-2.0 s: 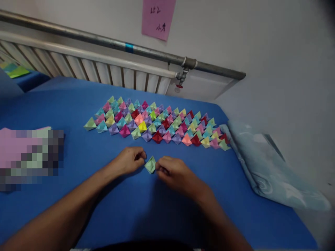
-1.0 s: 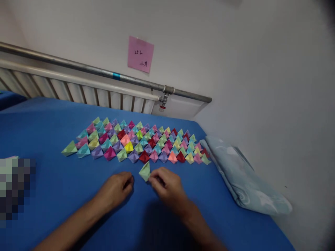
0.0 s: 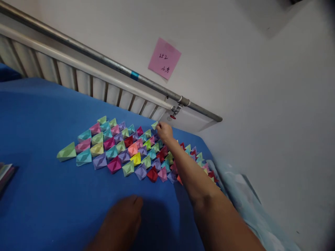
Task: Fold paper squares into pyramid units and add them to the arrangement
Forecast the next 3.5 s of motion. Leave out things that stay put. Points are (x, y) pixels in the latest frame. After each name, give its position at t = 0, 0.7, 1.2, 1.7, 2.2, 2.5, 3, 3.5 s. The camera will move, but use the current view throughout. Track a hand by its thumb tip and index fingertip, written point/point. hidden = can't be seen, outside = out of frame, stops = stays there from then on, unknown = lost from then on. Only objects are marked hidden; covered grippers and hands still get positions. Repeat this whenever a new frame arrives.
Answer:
right hand: (158, 126)/(156, 127) (155, 130)/(153, 131) (164, 128)/(161, 128) (170, 219)/(164, 220) (169, 217)/(164, 220) (181, 179)/(176, 181) (152, 206)/(147, 211) (147, 207)/(142, 211)

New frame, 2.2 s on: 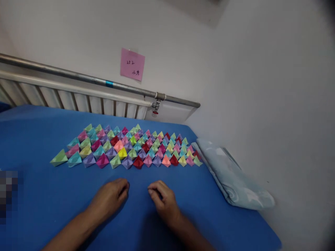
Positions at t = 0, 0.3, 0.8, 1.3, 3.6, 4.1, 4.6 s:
pink paper square: hidden hidden outside outside hidden (94, 239) outside
right hand: (152, 190)/(148, 193) (156, 157)/(153, 160) (135, 183)/(131, 187) (132, 185)/(128, 189) (130, 185)/(126, 187) (134, 196)/(131, 199) (140, 241)/(131, 230)

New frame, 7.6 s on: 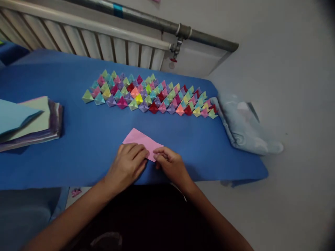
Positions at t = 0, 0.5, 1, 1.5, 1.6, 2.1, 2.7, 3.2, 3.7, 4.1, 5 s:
pink paper square: (143, 144) (141, 146) (140, 144) (140, 144) (139, 144) (142, 144) (150, 153) (151, 159) (153, 159) (153, 158) (150, 152)
left hand: (143, 155)/(147, 151) (143, 158)/(145, 156) (143, 153)/(139, 154) (139, 150)/(136, 152) (138, 150)/(137, 148) (147, 158)/(146, 152) (144, 155)/(147, 152) (141, 152)/(145, 152) (145, 166)/(149, 162) (148, 166)/(149, 164) (148, 159)/(145, 159)
right hand: (154, 154)/(152, 153) (158, 159)/(152, 153) (158, 152)/(158, 155) (159, 151)/(160, 152) (159, 152)/(158, 149) (159, 156)/(155, 150) (152, 153)/(150, 139) (149, 151)/(146, 141) (163, 161)/(159, 155) (168, 162)/(162, 161) (164, 158)/(165, 163)

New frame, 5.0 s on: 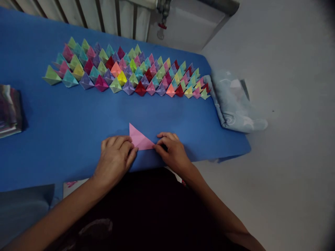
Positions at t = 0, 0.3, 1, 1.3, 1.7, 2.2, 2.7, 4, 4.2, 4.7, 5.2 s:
pink paper square: (139, 139) (139, 140) (137, 138) (143, 122) (154, 87) (153, 94) (154, 98) (153, 99) (155, 102) (153, 105) (147, 111)
left hand: (137, 147)/(134, 147) (134, 146)/(132, 146) (129, 150)/(134, 144) (136, 128)/(132, 126) (147, 90)/(142, 95) (147, 91)/(144, 100) (147, 95)/(144, 103) (145, 94)/(142, 102) (148, 96)/(143, 105) (145, 89)/(147, 104) (146, 94)/(143, 104)
right hand: (154, 144)/(156, 149) (156, 144)/(157, 147) (146, 146)/(144, 140) (149, 134)/(151, 129) (164, 89)/(164, 88) (159, 80)/(159, 78) (159, 81)/(158, 79) (159, 91)/(157, 77) (156, 98)/(152, 90) (155, 103)/(153, 102) (149, 106)/(140, 102)

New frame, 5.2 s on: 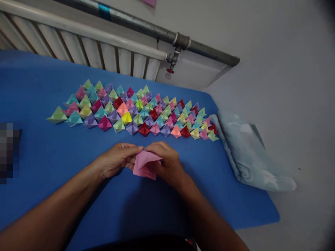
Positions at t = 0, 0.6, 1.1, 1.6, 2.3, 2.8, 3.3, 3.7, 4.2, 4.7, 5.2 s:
pink paper square: (146, 165) (143, 159) (141, 160) (140, 158) (139, 173) (140, 171) stops
left hand: (147, 147)/(144, 153) (143, 146)/(138, 152) (144, 148)/(136, 153) (136, 144)/(137, 144) (135, 176)/(137, 177) (136, 184)/(136, 175) (136, 184)/(136, 175) (134, 179)/(136, 175) (130, 172)/(126, 174) (128, 170)/(129, 167) (125, 179)/(141, 173)
right hand: (150, 157)/(140, 152) (158, 144)/(153, 139) (143, 157)/(145, 147) (142, 156)/(142, 152) (147, 169)/(138, 171) (148, 179)/(142, 172) (146, 179)/(144, 174) (148, 176)/(145, 173) (146, 164)/(150, 167) (146, 163)/(150, 164) (147, 161)/(150, 160)

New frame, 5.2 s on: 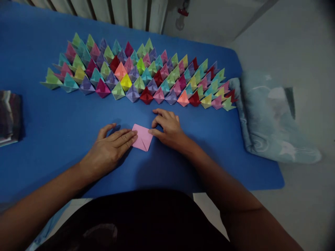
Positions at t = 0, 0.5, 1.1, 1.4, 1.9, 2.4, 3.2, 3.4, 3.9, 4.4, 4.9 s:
pink paper square: (142, 137) (141, 138) (141, 137) (140, 138) (139, 138) (140, 139) (141, 136) (140, 136) (144, 128) (139, 137) (137, 140)
left hand: (127, 144)/(143, 139) (135, 146)/(139, 141) (134, 142)/(135, 141) (134, 139)/(132, 139) (133, 137)/(129, 136) (131, 137)/(138, 134) (134, 133)/(140, 127) (134, 136)/(132, 133) (145, 138)/(137, 137) (136, 138)/(132, 138) (131, 137)/(131, 139)
right hand: (150, 130)/(153, 129) (152, 132)/(143, 136) (141, 138)/(140, 139) (139, 136)/(141, 138) (141, 134)/(144, 137) (141, 133)/(142, 136) (152, 127)/(154, 117) (158, 122)/(162, 114) (142, 132)/(142, 130) (140, 135)/(142, 140) (140, 137)/(138, 136)

